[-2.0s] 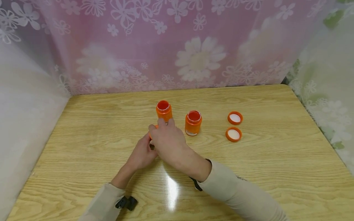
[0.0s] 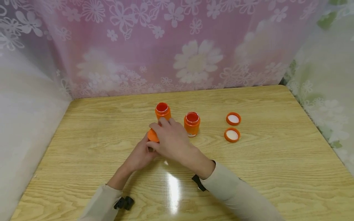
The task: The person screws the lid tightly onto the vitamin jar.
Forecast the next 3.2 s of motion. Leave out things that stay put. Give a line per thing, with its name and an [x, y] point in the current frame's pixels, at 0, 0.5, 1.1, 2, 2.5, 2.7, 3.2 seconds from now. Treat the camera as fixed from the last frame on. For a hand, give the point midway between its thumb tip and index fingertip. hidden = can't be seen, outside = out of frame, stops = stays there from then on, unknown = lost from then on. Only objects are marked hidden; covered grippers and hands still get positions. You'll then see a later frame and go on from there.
left hand: [164, 140] [149, 130] [177, 127] [191, 126] [192, 124] [194, 123] [195, 121]
right hand: [153, 135] [176, 122] [228, 114] [233, 127] [230, 129] [229, 134] [229, 137]

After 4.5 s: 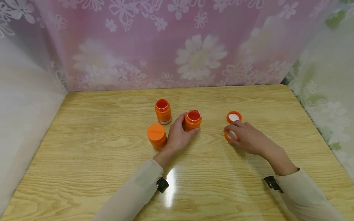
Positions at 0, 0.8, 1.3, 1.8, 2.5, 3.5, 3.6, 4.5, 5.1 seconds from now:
orange screw lid: [231, 134] [227, 126] [220, 113] [214, 107] [206, 101] [196, 108] [196, 109] [194, 113] [194, 114]
right hand: [230, 137] [225, 126] [219, 114] [213, 107] [205, 102] [199, 111] [199, 111] [197, 116] [198, 119]

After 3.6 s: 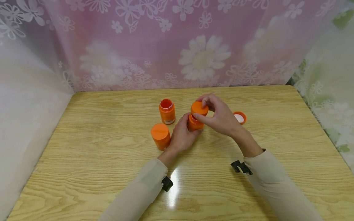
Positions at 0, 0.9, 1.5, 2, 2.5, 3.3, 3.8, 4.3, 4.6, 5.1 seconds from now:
right hand: [203, 111] [201, 116] [201, 119] [201, 120] [197, 121] [195, 120] [194, 117] [194, 115] [195, 114] [195, 107]

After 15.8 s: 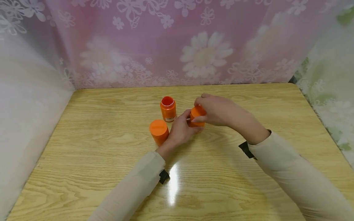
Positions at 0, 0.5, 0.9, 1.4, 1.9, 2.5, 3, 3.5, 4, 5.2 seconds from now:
left hand: [203, 118] [203, 118] [202, 118] [202, 118] [203, 119] [203, 118] [203, 119] [204, 120] [202, 120] [152, 99]

